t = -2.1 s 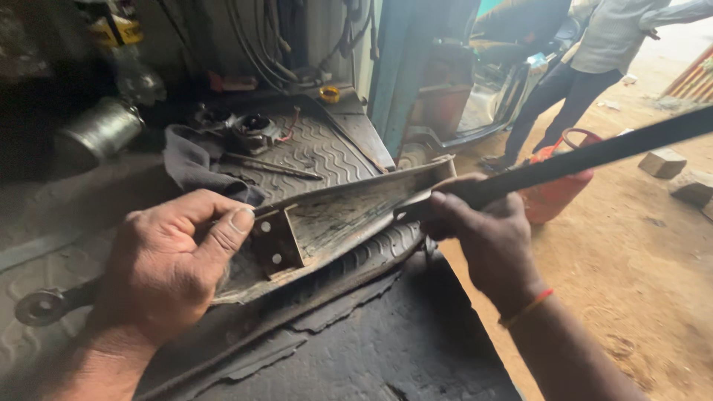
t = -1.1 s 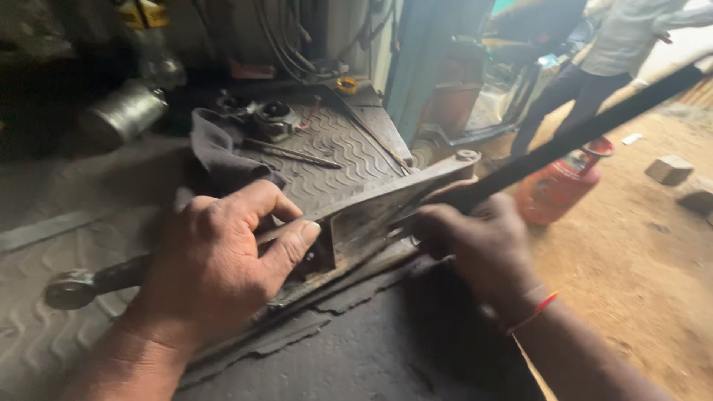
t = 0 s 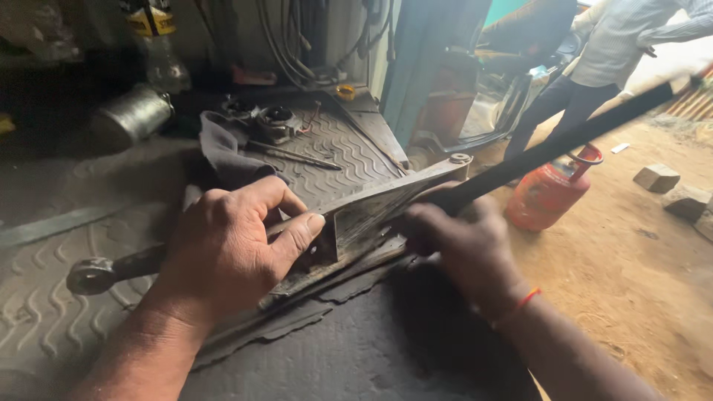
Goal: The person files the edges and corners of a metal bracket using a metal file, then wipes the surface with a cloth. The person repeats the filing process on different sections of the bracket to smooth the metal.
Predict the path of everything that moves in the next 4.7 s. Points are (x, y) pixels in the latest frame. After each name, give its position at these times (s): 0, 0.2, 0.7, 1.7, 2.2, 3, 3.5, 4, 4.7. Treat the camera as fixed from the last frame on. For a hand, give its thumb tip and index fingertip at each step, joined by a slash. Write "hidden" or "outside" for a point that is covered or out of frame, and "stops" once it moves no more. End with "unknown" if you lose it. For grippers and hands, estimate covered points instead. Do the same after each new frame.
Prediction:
metal channel bracket with eyelet arm: (331, 236) (330, 233) (333, 233) (331, 227) (342, 230) (347, 243) (353, 240) stops
long flat metal filing blade: (540, 155) (526, 153) (507, 161) (551, 303) (583, 315) (610, 285) (613, 232) (625, 211) (532, 246)
left hand: (316, 213)/(296, 213) (315, 212)/(294, 215) (325, 212)/(299, 215) (318, 204)/(307, 205) (318, 208)/(312, 211) (326, 220)/(315, 229) (332, 215)/(322, 223) (345, 218)/(327, 230) (347, 221)/(328, 230)
right hand: (412, 208)/(407, 210) (410, 202)/(403, 212) (393, 207)/(390, 212) (514, 252)/(510, 199) (534, 236)/(530, 199) (499, 233)/(493, 231) (498, 238)/(496, 237) (509, 202)/(493, 193) (419, 281)/(403, 260)

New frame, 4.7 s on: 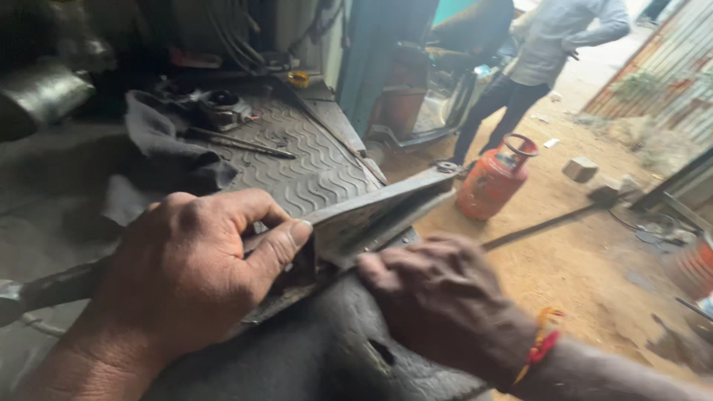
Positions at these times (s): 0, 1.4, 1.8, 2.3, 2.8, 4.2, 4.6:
metal channel bracket with eyelet arm: (314, 252) (321, 249) (313, 240) (304, 234) (300, 224) (293, 215) (280, 207)
long flat metal filing blade: (498, 242) (547, 262) (557, 262) (537, 290) (517, 334) hidden (505, 358)
left hand: (306, 226)/(284, 236) (300, 213)/(283, 221) (288, 200)/(262, 239) (274, 191)/(247, 234) (256, 181)/(232, 226) (228, 173)/(233, 214) (225, 165)/(220, 212)
right hand: (386, 285)/(368, 264) (430, 246)/(409, 217) (451, 216)/(426, 192) (419, 233)/(390, 196) (396, 276)/(354, 227) (447, 203)/(415, 154) (355, 276)/(317, 213)

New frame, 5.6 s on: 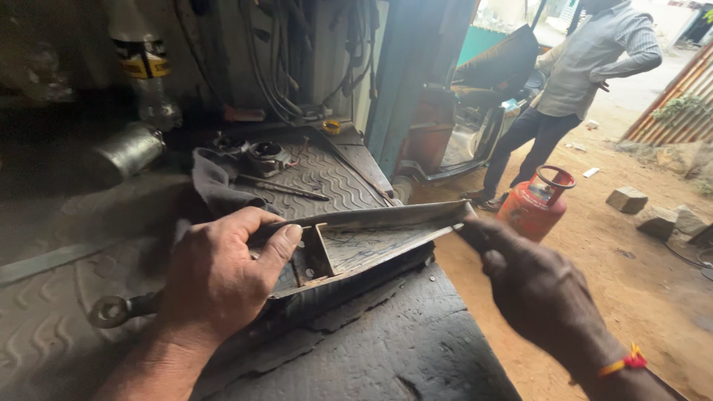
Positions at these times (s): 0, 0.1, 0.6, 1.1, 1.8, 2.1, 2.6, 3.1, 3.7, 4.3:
metal channel bracket with eyelet arm: (323, 251) (329, 255) (334, 263) (345, 280) (349, 284) (350, 285) (349, 284) (348, 286) stops
long flat metal filing blade: (466, 232) (492, 235) (443, 256) (547, 330) (560, 342) (378, 305) outside (569, 336) (562, 350) (547, 365)
left hand: (295, 228)/(285, 225) (303, 232)/(292, 226) (304, 245)/(296, 235) (314, 260)/(306, 261) (328, 264)/(319, 266) stops
right hand: (483, 253)/(466, 215) (495, 251)/(486, 214) (450, 264)/(431, 236) (461, 274)/(442, 245) (446, 291)/(421, 260) (419, 345)/(390, 298) (412, 321)/(391, 281) (436, 280)/(418, 260) (424, 304)/(395, 282) (406, 320)/(387, 291)

